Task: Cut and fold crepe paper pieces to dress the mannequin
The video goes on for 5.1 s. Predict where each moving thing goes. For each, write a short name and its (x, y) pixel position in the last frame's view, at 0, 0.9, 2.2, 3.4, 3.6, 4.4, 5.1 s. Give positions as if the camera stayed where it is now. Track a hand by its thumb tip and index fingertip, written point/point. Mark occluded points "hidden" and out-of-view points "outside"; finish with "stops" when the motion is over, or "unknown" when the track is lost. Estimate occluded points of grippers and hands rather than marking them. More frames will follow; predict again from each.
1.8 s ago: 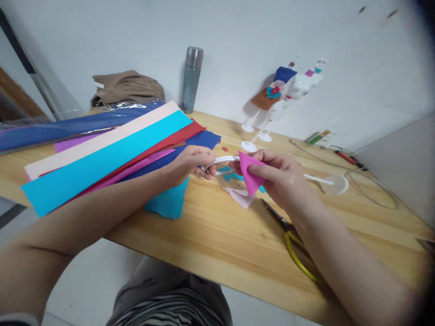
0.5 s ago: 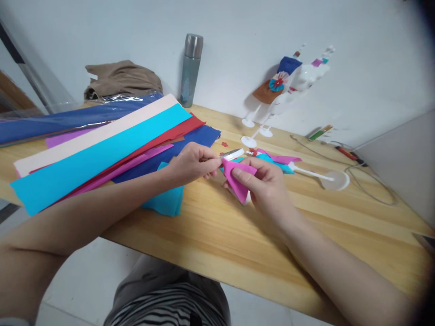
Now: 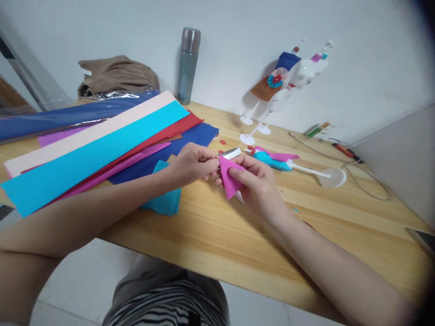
folded magenta crepe paper: (229, 176) (231, 178) (222, 165) (233, 159) (251, 166) (236, 168) (232, 165)
white tape roll: (229, 156) (230, 156) (227, 155) (219, 146) (216, 149) (216, 151) (218, 154)
left hand: (213, 166)/(215, 177) (217, 165)/(216, 177) (214, 163)/(216, 172) (208, 154)/(211, 160) (207, 152)/(211, 158) (209, 155)/(212, 160) (211, 157)/(213, 164)
right hand: (222, 166)/(227, 171) (223, 160)/(227, 172) (229, 165)/(222, 164) (241, 158)/(249, 162) (257, 161)/(267, 168) (235, 163)/(242, 161) (231, 160)/(246, 160)

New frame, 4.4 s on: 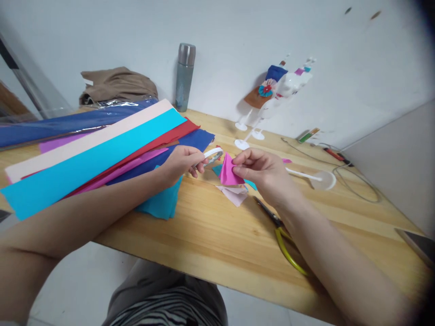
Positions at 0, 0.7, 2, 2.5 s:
folded magenta crepe paper: (230, 172) (226, 170) (216, 206) (216, 206)
white tape roll: (211, 156) (213, 159) (181, 140) (196, 149)
left hand: (205, 160)/(207, 165) (206, 161)/(208, 168) (182, 146)/(179, 153) (192, 157)/(193, 162)
right hand: (228, 167)/(235, 165) (225, 164)/(239, 164) (244, 160)/(251, 164) (216, 158)/(203, 155)

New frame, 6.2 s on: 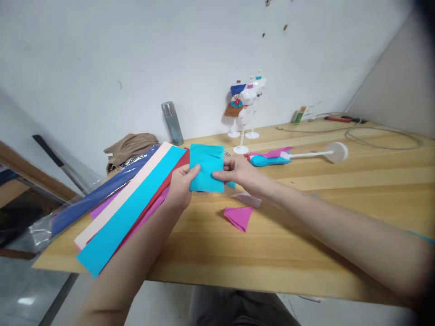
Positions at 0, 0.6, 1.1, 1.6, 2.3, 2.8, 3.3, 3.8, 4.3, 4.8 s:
turquoise crepe paper square: (207, 168) (208, 161) (216, 171) (214, 169) (209, 173) (213, 173) (213, 174) (208, 172) (213, 177) (209, 166)
left hand: (204, 164)/(204, 171) (200, 163)/(196, 172) (198, 167)/(200, 162) (200, 165)/(201, 166) (207, 168)/(205, 173) (198, 166)/(202, 156) (200, 173)/(203, 164) (197, 161)/(193, 169) (197, 163)/(202, 163) (196, 161)/(198, 161)
right hand: (208, 175)/(218, 174) (217, 163)/(217, 161) (228, 164)/(228, 161) (215, 168)/(222, 166) (223, 161)/(217, 157) (213, 167)/(226, 170) (213, 166)/(226, 170) (214, 158)/(224, 170) (219, 176)/(233, 174) (212, 174)/(220, 168)

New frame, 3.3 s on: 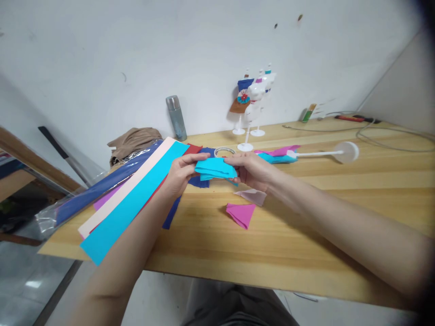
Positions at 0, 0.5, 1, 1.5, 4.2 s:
left hand: (203, 168)/(206, 158) (200, 156)/(196, 164) (201, 157)/(206, 158) (200, 155)/(201, 156) unknown
right hand: (217, 161)/(229, 166) (218, 152)/(227, 165) (222, 172)/(237, 170) (216, 169)/(223, 163) (222, 157)/(219, 141)

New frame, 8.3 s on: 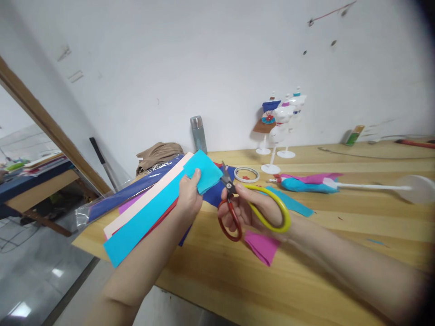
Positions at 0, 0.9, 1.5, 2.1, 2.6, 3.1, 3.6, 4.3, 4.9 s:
turquoise crepe paper square: (203, 173) (212, 176) (212, 175) (215, 176) (220, 179) (219, 179) (218, 180) (224, 183) (239, 197)
scissors with yellow and red handles: (241, 199) (248, 197) (249, 196) (254, 192) (257, 189) (255, 190) (256, 191) (267, 181) (360, 238)
left hand: (203, 166)/(201, 166) (212, 169)/(208, 167) (214, 169)/(211, 168) (217, 171)/(213, 167) (221, 175)/(217, 172) (222, 175)/(218, 169) (221, 175)/(218, 169) (227, 179)/(222, 174) (244, 193)/(240, 190)
right hand: (230, 183)/(226, 201) (233, 182)/(230, 196) (239, 175)/(231, 196) (238, 170)/(251, 208) (241, 169)/(241, 195) (241, 168)/(243, 192) (238, 171)/(240, 196) (243, 164)/(253, 185) (335, 243)/(342, 236)

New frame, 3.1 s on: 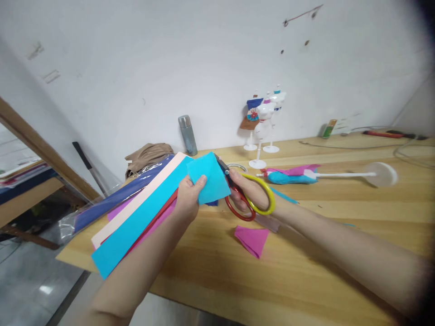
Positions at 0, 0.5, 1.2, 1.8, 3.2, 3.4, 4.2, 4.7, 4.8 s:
turquoise crepe paper square: (208, 178) (207, 179) (213, 182) (228, 194) (237, 200) (238, 192) (237, 189) (230, 181) (231, 180)
turquoise crepe paper square: hidden hidden hidden hidden hidden hidden (242, 191) (282, 195) (282, 195)
scissors with yellow and red handles: (241, 187) (242, 188) (252, 178) (337, 224) (334, 240) stops
left hand: (210, 174)/(207, 169) (209, 174)/(207, 168) (215, 178)/(211, 173) (232, 191)/(229, 188) (243, 193)/(239, 193) (244, 186)/(241, 186) (238, 183)/(235, 188) (228, 171)/(227, 180) (231, 172)/(229, 182)
right hand: (226, 167)/(231, 189) (224, 169)/(229, 193) (229, 162)/(240, 182) (317, 230)/(322, 222) (276, 205)/(284, 210) (243, 186)/(258, 194) (237, 183)/(251, 189) (270, 180)/(277, 181) (256, 177)/(261, 181)

